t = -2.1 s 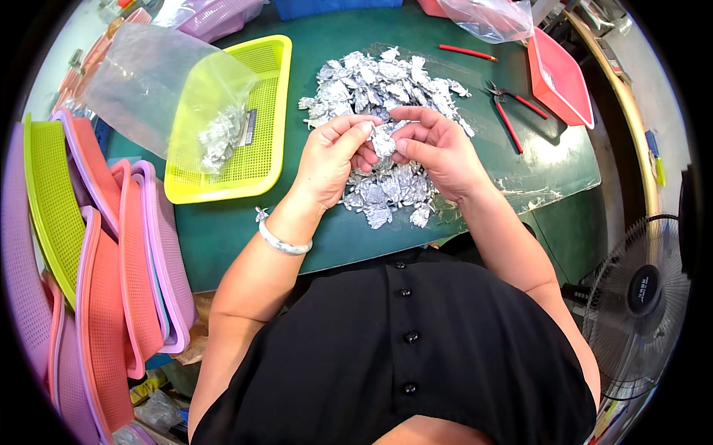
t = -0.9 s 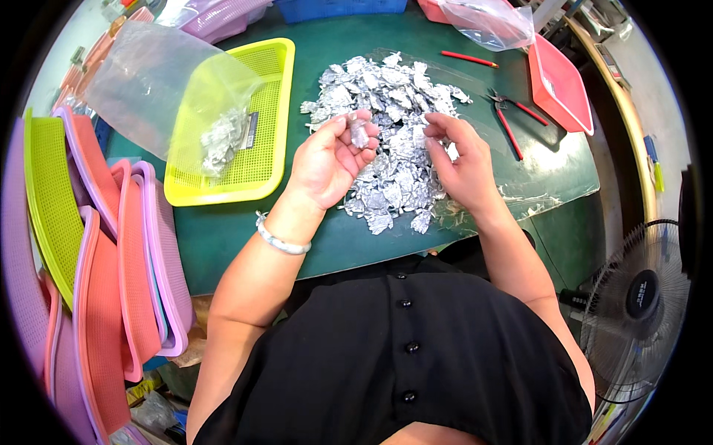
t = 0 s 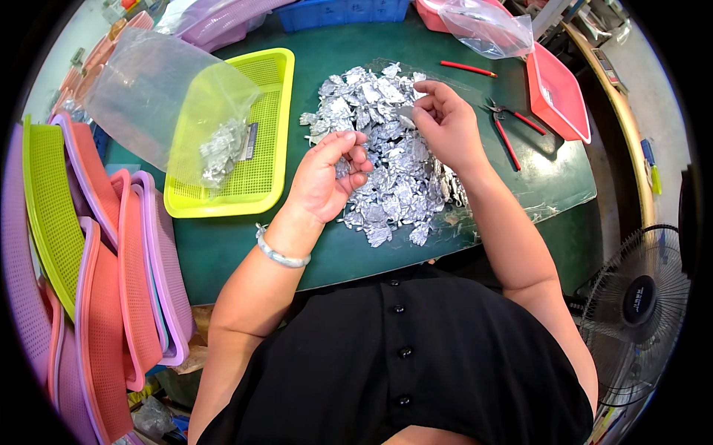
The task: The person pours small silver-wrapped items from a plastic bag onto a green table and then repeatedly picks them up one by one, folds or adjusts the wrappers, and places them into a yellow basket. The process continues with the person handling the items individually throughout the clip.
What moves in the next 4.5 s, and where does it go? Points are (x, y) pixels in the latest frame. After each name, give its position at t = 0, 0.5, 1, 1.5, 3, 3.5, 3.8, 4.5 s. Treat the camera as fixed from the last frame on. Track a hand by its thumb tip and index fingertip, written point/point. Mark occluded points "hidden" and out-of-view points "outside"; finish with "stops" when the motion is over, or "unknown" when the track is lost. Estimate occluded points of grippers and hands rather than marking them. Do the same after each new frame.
small silver piece: (405, 115) (379, 138) (378, 146) (369, 149) hidden hidden hidden hidden
left hand: (349, 136)/(360, 141) (356, 137)/(359, 137) (357, 136)/(364, 136) (350, 136)/(366, 125) (356, 130)/(366, 132) (357, 132)/(366, 133) (358, 133)/(367, 134) (362, 135)/(369, 139)
right hand: (416, 112)/(415, 92) (397, 139)/(390, 120) (396, 140)/(386, 128) (387, 160)/(389, 119) (386, 142)/(379, 113) (393, 152)/(386, 125) (392, 152)/(385, 126) (388, 158)/(383, 129)

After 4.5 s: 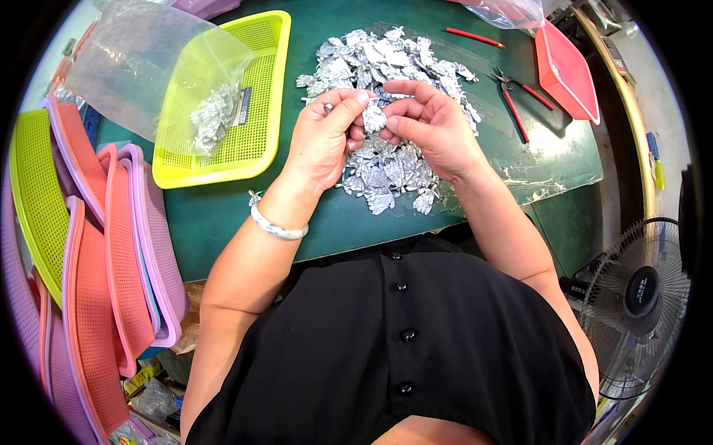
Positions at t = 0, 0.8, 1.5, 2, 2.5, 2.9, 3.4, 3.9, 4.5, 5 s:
handful of silver pieces: (348, 131) (339, 114) (347, 127) (351, 126) (345, 130) (343, 129) (346, 130) (348, 128) (348, 127) (342, 124)
small silver piece: hidden hidden (400, 88) (400, 89) (387, 103) (378, 116) (378, 120) (380, 114) (365, 108) (354, 112)
left hand: (363, 95)/(371, 99) (366, 98)/(377, 93) (342, 91)/(369, 90) (355, 97)/(363, 95) (359, 94)/(367, 95) (357, 94)/(363, 100) (358, 93)/(369, 101) (358, 94)/(367, 98) (349, 91)/(368, 90) (335, 88)/(360, 90)
right hand: (391, 120)/(386, 90) (387, 125)/(388, 83) (420, 99)/(420, 70) (403, 96)/(402, 57) (405, 105)/(387, 84) (407, 112)/(394, 91) (400, 120)/(391, 94) (401, 116)/(397, 89) (387, 123)/(388, 83) (429, 99)/(429, 70)

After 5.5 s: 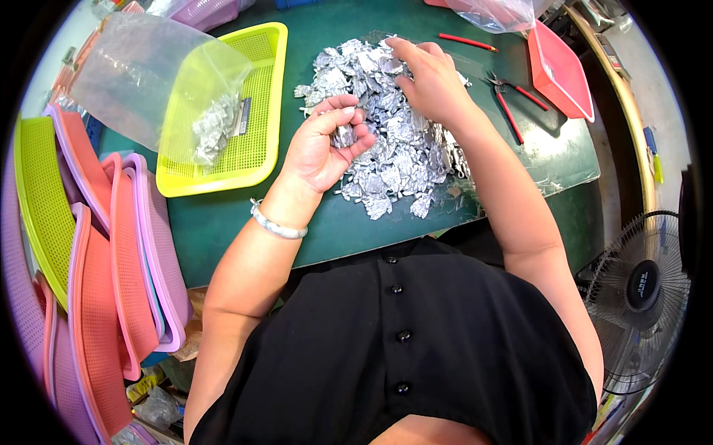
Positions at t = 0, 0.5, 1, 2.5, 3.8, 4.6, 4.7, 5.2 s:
handful of silver pieces: (343, 136) (344, 142) (344, 140) (341, 134) (344, 133) (343, 135) (342, 134) (352, 151)
small silver piece: hidden (381, 103) (372, 126) (355, 115) hidden hidden hidden hidden
left hand: (349, 111)/(350, 102) (361, 107)/(363, 103) (359, 107)/(358, 112) (336, 98)/(358, 96) (354, 108)/(356, 102) (355, 109)/(357, 102) (355, 108)/(356, 101) (370, 121)/(371, 122)
right hand: (403, 72)/(394, 45) (393, 93)/(388, 71) (393, 121)/(380, 100) (414, 90)/(414, 62) (366, 62)/(356, 39) (365, 48)/(344, 31) (366, 43)/(348, 25) (382, 99)/(348, 74)

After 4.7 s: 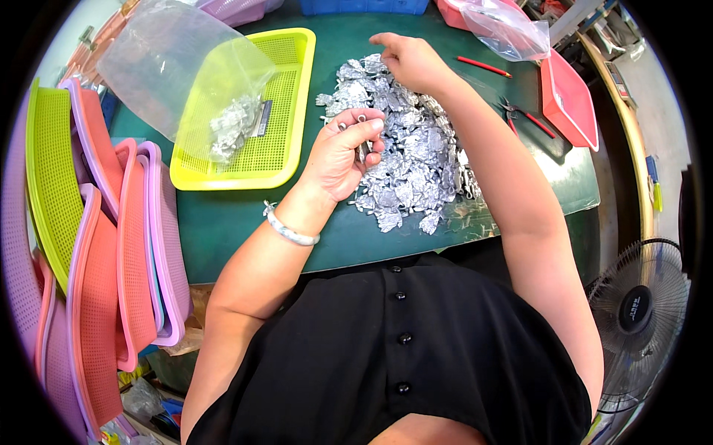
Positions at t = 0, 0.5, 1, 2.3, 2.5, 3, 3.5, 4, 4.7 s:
clear plastic bag with silver pieces: (186, 80) (186, 80) (186, 80) (186, 80) (186, 80) (186, 80) (186, 80) (188, 82) (200, 84)
handful of silver pieces: (361, 147) (369, 164) (370, 162) (364, 148) (363, 149) (372, 147) hidden hidden hidden
small silver piece: hidden (403, 135) (398, 152) (385, 132) (383, 134) (383, 136) hidden hidden hidden
left hand: (376, 123)/(377, 116) (389, 136)/(390, 137) (392, 139)/(390, 138) (367, 114)/(388, 115) stops
right hand: (389, 60)/(373, 40) (402, 117)/(372, 89) (409, 114)/(396, 93) (418, 145)/(423, 110) (433, 145)/(436, 110) (446, 148)/(452, 119) (460, 151)/(461, 131) (454, 127)/(455, 106) (432, 88)/(425, 59)

